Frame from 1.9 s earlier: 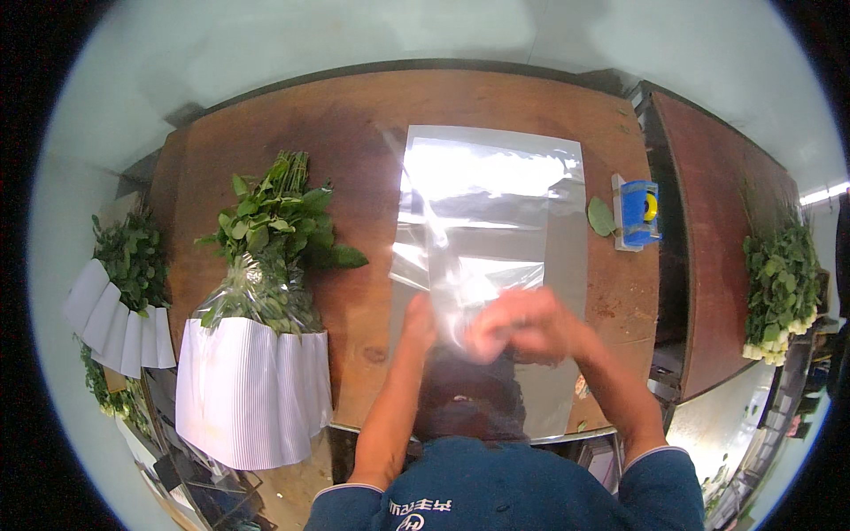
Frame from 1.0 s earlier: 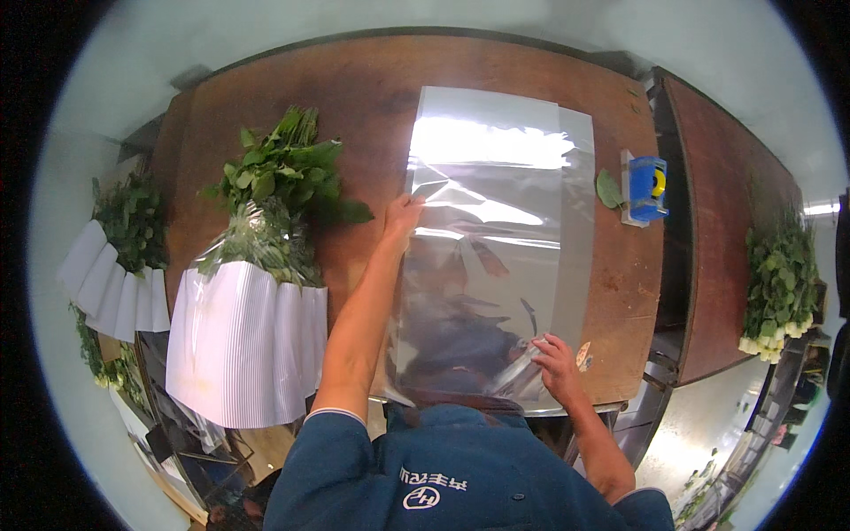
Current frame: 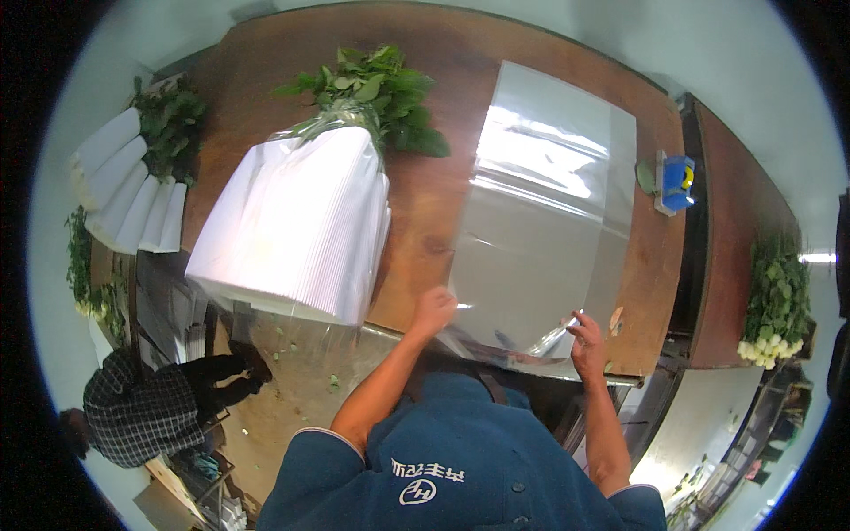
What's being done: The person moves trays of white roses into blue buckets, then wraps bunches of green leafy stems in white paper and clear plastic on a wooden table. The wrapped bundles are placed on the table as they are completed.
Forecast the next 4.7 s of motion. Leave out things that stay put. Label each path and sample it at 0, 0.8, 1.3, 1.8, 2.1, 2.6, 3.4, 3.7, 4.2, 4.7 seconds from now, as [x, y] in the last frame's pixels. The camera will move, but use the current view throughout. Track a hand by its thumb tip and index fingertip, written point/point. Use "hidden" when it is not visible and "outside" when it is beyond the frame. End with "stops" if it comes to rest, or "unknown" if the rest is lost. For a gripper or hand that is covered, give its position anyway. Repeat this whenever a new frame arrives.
clear plastic sheet: [529, 232] [429, 165] [429, 165] [429, 165] [429, 165] [429, 165] [429, 165] [517, 226] [523, 235] [523, 231]
rose bunch in white corrugated paper: [120, 149] [120, 149] [124, 146] [120, 116] [117, 86] [622, 194] [574, 220] [570, 209] [565, 212] [563, 212]
left hand: [455, 303]/[452, 305] [175, 276]/[175, 277] [105, 173]/[99, 174] [79, 116]/[75, 121] unknown
right hand: [578, 340]/[571, 330] [574, 269]/[566, 253] [487, 162]/[476, 147] [505, 231]/[497, 218] [527, 246]/[517, 233] [703, 358]/[700, 353] [586, 182]/[586, 166] [581, 159]/[578, 153] [575, 163]/[571, 155] [574, 163]/[574, 149]

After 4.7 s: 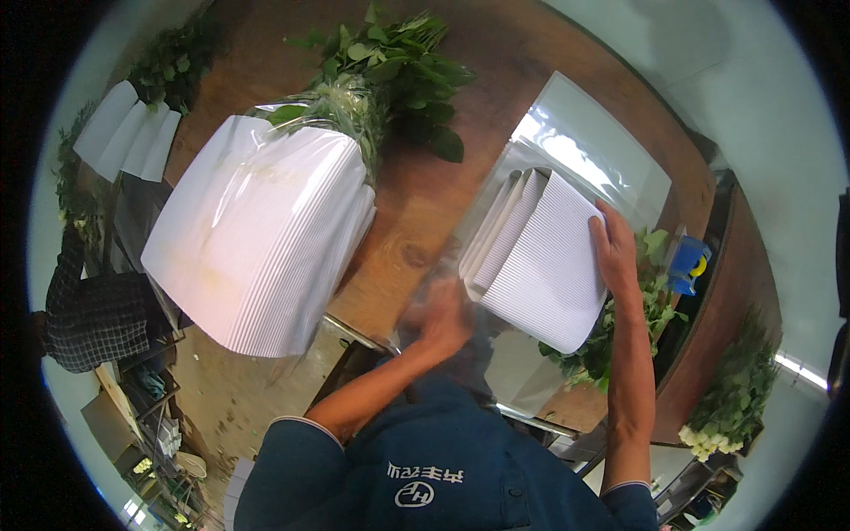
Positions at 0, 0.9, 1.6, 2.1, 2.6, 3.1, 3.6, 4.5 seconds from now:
clear plastic sheet: [511, 272] [506, 292] [503, 287] [509, 288] [545, 314] [554, 313] [560, 279] [574, 240]
rose bunch in white corrugated paper: [560, 265] [571, 273] [567, 274] [569, 274] [584, 288] [579, 271] stops
left hand: [467, 305]/[461, 277] [459, 299]/[459, 277] [443, 284]/[429, 278] [439, 323]/[433, 322] [457, 289]/[466, 297] [495, 310]/[507, 315] [526, 326]/[548, 303] [509, 323]/[537, 302]
right hand: [593, 220]/[599, 202] [587, 250]/[596, 233] [584, 248]/[595, 230] [584, 246]/[595, 230] [532, 349]/[551, 327] [580, 320]/[581, 316] [569, 296]/[567, 301] [688, 277]/[688, 276]

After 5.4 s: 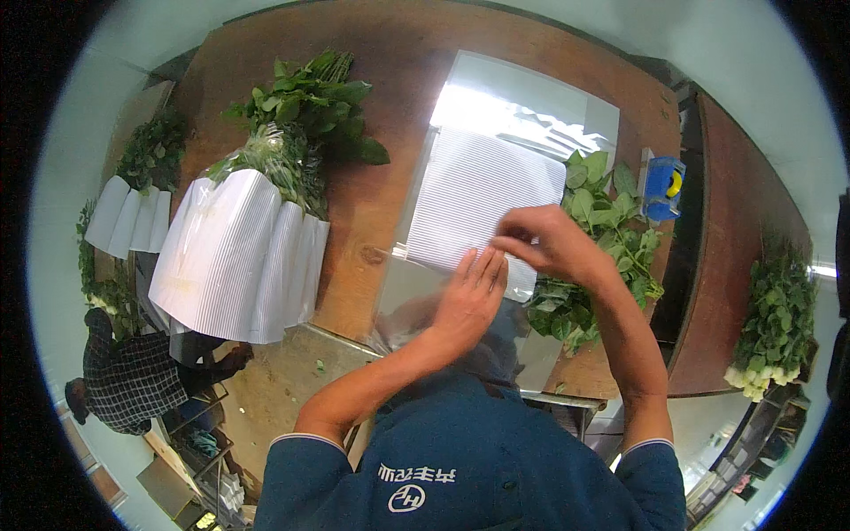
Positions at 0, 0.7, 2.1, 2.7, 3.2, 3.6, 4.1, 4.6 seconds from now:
clear plastic sheet: [485, 202] [490, 208] [487, 208] [497, 207] [490, 204] [495, 192] [495, 188] [487, 220]
left hand: [488, 298]/[500, 264] [158, 443]/[111, 357] [183, 370]/[139, 285] [416, 254]/[421, 251] [457, 138]/[452, 139] [489, 102]/[486, 104] [450, 130]/[453, 123] [463, 224]/[464, 170]
right hand: [499, 245]/[500, 236] [520, 217]/[543, 222] [523, 219]/[542, 224] [534, 222]/[549, 229] [524, 229]/[541, 234] [517, 232]/[537, 236] [530, 147]/[545, 124] [536, 226]/[528, 207]

